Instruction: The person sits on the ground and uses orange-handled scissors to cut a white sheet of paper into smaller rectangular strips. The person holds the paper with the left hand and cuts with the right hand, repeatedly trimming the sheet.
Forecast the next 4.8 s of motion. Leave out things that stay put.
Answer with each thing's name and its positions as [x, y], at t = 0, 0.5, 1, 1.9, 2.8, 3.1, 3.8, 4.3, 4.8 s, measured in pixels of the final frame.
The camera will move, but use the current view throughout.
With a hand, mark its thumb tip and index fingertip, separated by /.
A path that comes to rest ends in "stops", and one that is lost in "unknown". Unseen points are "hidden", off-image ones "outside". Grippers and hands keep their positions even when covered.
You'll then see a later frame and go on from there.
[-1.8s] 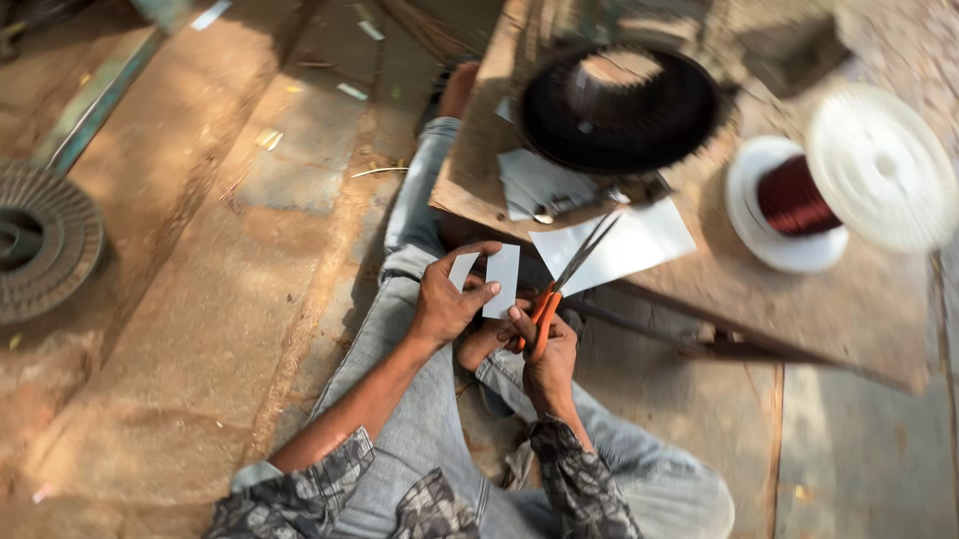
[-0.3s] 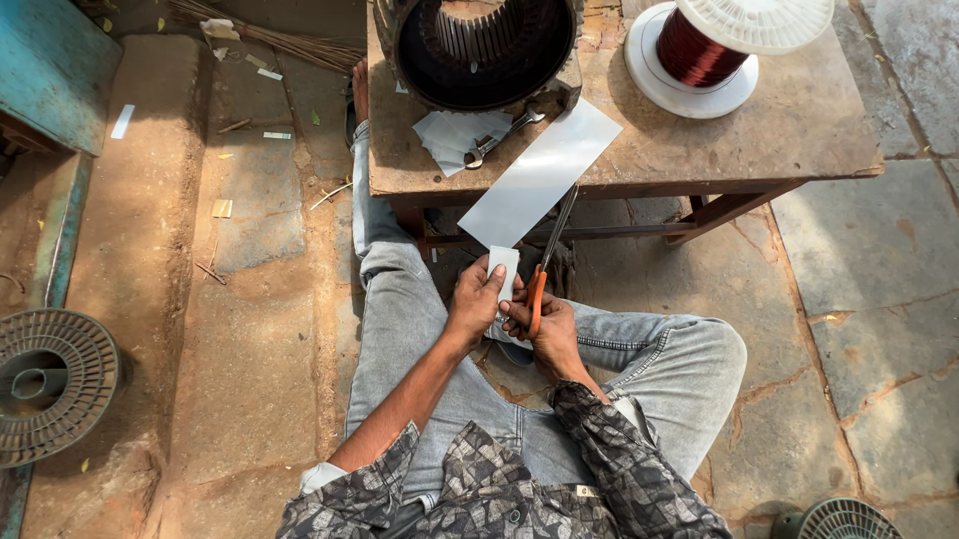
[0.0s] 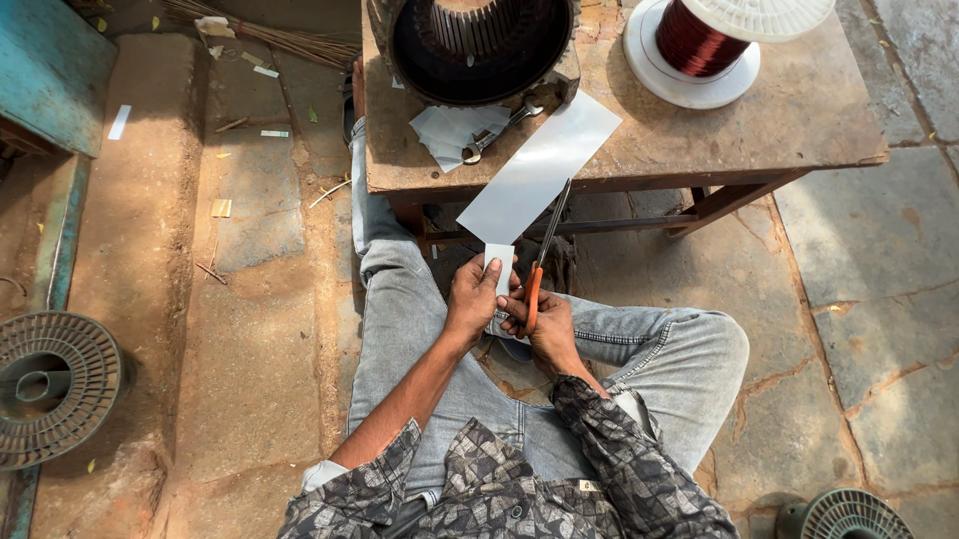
orange-handled scissors: [538, 268] [537, 267] [534, 270] [555, 260] [585, 255] [587, 251] [626, 247] [745, 296] [722, 289]
long white paper sheet: [539, 169] [539, 169] [539, 169] [539, 169] [539, 169] [539, 169] [561, 232] [667, 243] [654, 245]
small white paper strip: [499, 268] [498, 268] [485, 270] [499, 256] [416, 126] [440, 221] [475, 234] [504, 245] [493, 238]
small white paper strip: [499, 271] [498, 271] [486, 271] [503, 257] [433, 144] hidden hidden hidden hidden
left hand: [498, 258]/[515, 260] [496, 260]/[514, 260] [483, 251]/[500, 249] [499, 256]/[497, 257] [423, 137]/[420, 142] [441, 222]/[437, 223] [495, 263]/[489, 258] [501, 237]/[509, 239] [513, 254]/[519, 237]
right hand: [504, 301]/[509, 299] [503, 302]/[511, 297] [505, 309]/[507, 297] [518, 292]/[521, 288] [548, 277]/[545, 281] [551, 271]/[548, 273] [585, 254]/[574, 259] [692, 273]/[698, 276] [674, 273]/[687, 273]

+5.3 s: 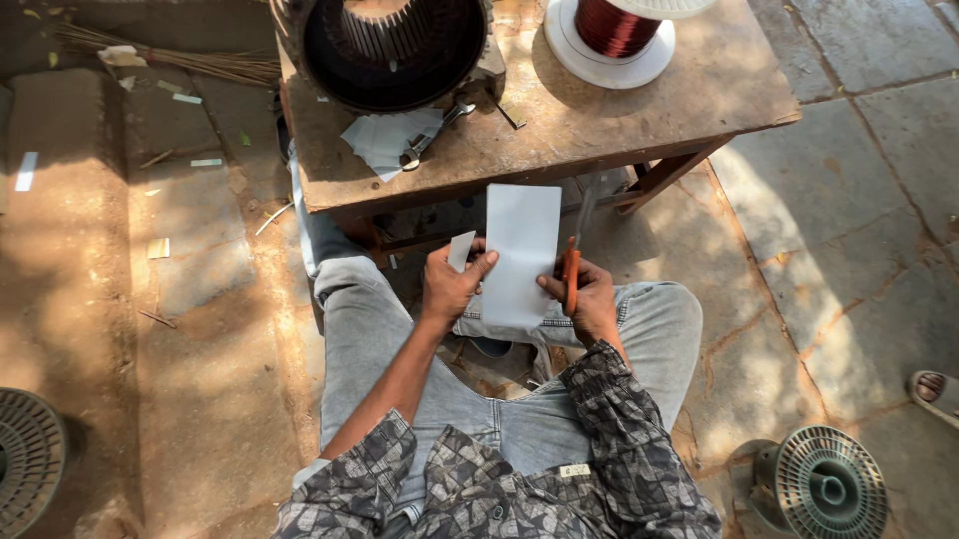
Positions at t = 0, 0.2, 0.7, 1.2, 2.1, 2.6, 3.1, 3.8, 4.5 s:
orange-handled scissors: [574, 252] [598, 243] [600, 234] [599, 217] [557, 220] [554, 219] [551, 218] [604, 214] [484, 351]
long white paper sheet: [520, 255] [521, 251] [528, 273] [565, 273] [563, 274] [561, 273] [556, 272] [507, 254] [444, 202]
small white paper strip: [460, 250] [461, 256] [428, 248] [484, 254] [491, 274] [490, 275] [485, 272] [454, 260] [428, 206]
left hand: [494, 256]/[490, 248] [496, 260]/[491, 257] [425, 234]/[459, 235] [489, 256]/[491, 258] [491, 271]/[488, 262] [488, 271]/[484, 267] [484, 270]/[480, 266] [453, 255]/[449, 251] [428, 196]/[426, 190]
right hand: [539, 278]/[548, 269] [551, 267]/[559, 256] [563, 270]/[566, 257] [589, 251]/[587, 238] [559, 242]/[570, 245] [556, 247]/[575, 245] [554, 247]/[577, 248] [567, 227]/[572, 219] [482, 392]/[473, 392]

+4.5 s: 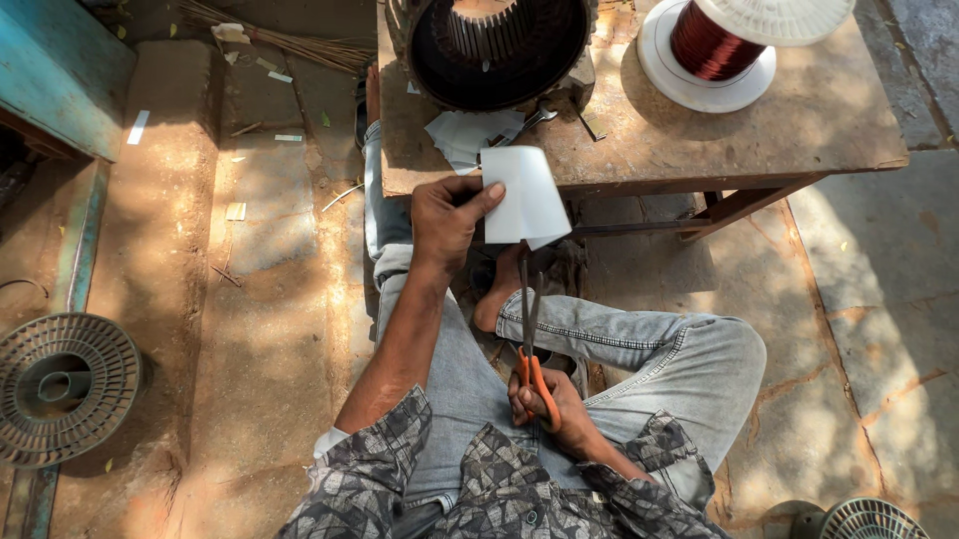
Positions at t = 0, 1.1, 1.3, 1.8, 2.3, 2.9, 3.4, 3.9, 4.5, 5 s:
orange-handled scissors: [529, 352] [513, 317] [509, 315] [502, 290] stops
long white paper sheet: [523, 196] [541, 196] [544, 196] [546, 192] [546, 185] [547, 188] stops
small white paper strip: [501, 201] [457, 213] [460, 217] [467, 216] [470, 215] stops
left hand: [503, 190]/[501, 185] [457, 208]/[452, 206] [460, 212]/[456, 210] [467, 213]/[463, 206] [469, 212]/[465, 206] [470, 213]/[464, 204] [470, 214]/[464, 207] stops
right hand: [523, 391]/[512, 391] [508, 341]/[512, 361] [501, 340]/[510, 362] [490, 312]/[509, 336] stops

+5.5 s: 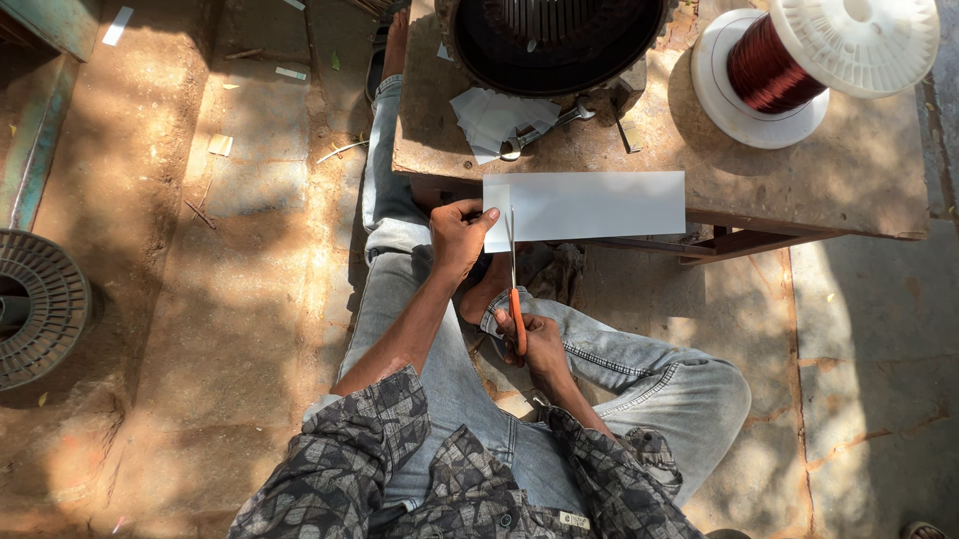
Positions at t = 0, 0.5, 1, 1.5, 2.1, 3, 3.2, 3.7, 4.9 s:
orange-handled scissors: [514, 289] [515, 289] [515, 290] [518, 286] [522, 281] [526, 278] [523, 279] [506, 264] [492, 243]
long white paper sheet: [584, 207] [587, 208] [588, 210] [590, 212] [596, 220] [592, 219] [593, 216] [570, 194] [549, 175]
small white paper strip: [498, 217] [498, 218] [500, 220] [504, 222] [511, 227] [475, 209] [478, 210] [451, 193] [434, 181]
left hand: [496, 213]/[494, 208] [497, 213]/[494, 208] [498, 214]/[496, 209] [501, 217]/[499, 211] [510, 223]/[508, 216] [507, 220]/[500, 202] [511, 223]/[510, 199] [486, 207]/[479, 179] [468, 193]/[459, 165]
right hand: [499, 313]/[504, 336] [500, 313]/[507, 338] [499, 314]/[506, 339] [502, 309]/[509, 334] [507, 304]/[515, 332] [509, 302]/[515, 330] [506, 303]/[514, 329] [491, 285]/[504, 314] [478, 266]/[494, 293]

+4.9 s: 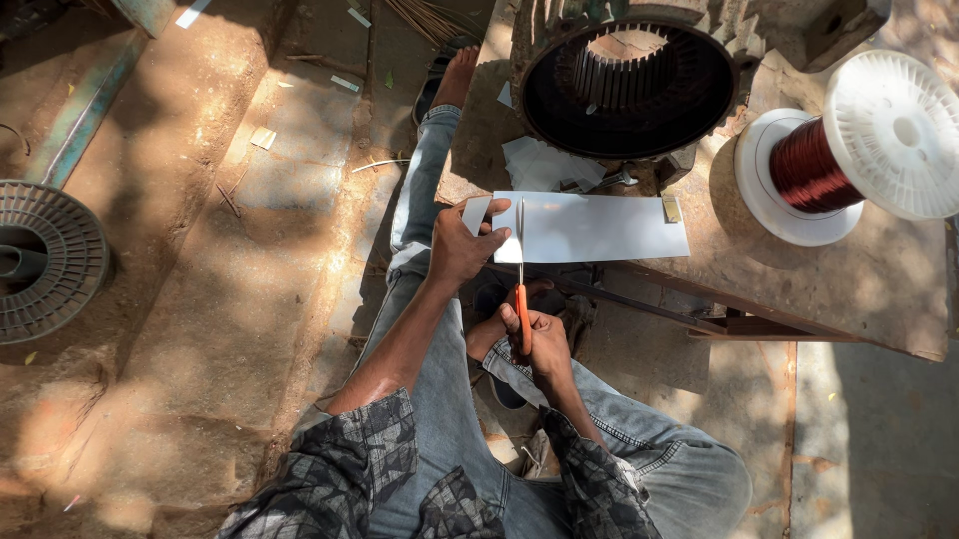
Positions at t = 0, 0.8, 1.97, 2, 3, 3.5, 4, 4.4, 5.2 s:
orange-handled scissors: [521, 284] [519, 279] [523, 269] [523, 269] [532, 266] [620, 285] [632, 293] [629, 298] [624, 343]
long white paper sheet: [589, 228] [588, 226] [593, 236] [593, 236] [608, 240] [615, 248] [615, 248] [615, 248] [590, 243]
small white paper strip: [475, 214] [472, 215] [477, 223] [478, 223] [480, 230] [487, 168] [498, 144] [508, 139] [490, 255]
small white paper strip: hidden hidden hidden hidden [512, 248] [521, 202] hidden hidden hidden
left hand: [507, 232]/[502, 203] [506, 234]/[500, 206] [510, 244]/[504, 215] [510, 244]/[504, 216] [512, 251]/[508, 223] [516, 188]/[506, 179] [517, 168]/[505, 177] [524, 165]/[510, 166] [520, 258]/[512, 253]
right hand: [504, 306]/[515, 335] [501, 301]/[517, 332] [505, 291]/[521, 322] [505, 292]/[521, 323] [514, 287]/[519, 314] [586, 288]/[572, 300] [598, 295]/[583, 304] [595, 299]/[581, 306] [593, 346]/[578, 356]

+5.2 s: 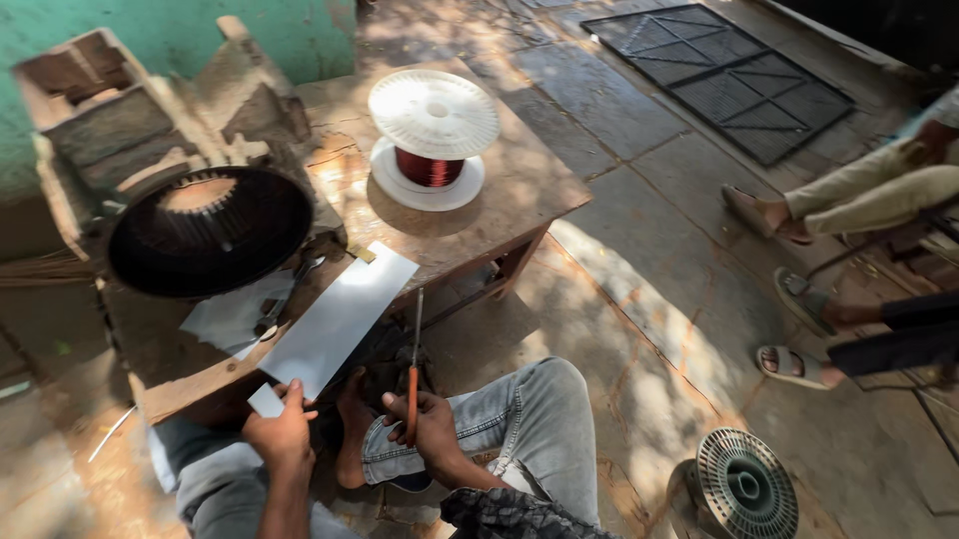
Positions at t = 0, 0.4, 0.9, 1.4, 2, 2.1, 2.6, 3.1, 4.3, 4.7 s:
orange-handled scissors: [414, 368] [423, 360] [431, 365] [416, 382] [491, 345] [490, 345] [431, 358] [441, 354] stops
long white paper sheet: [339, 320] [378, 367] [376, 368] [353, 392] [371, 378] [369, 374] [375, 357] [392, 348] [402, 339] [399, 340]
small white paper strip: [267, 401] [306, 444] [309, 431] [313, 418] [299, 422] [299, 420] [319, 393] [337, 387] stops
left hand: [295, 380]/[287, 381] [335, 430]/[329, 434] [313, 422]/[330, 404] [309, 419]/[305, 413] [298, 419]/[280, 415] [297, 414]/[280, 412] [316, 388]/[309, 381] [330, 385]/[328, 371] [334, 399]/[327, 371] [332, 398]/[327, 370]
right hand: [391, 393]/[394, 409] [397, 384]/[397, 402] [395, 393]/[397, 401] [377, 410]/[381, 420] [449, 354]/[449, 366] [450, 355]/[445, 364] [386, 389]/[394, 385] [401, 377]/[404, 377] stops

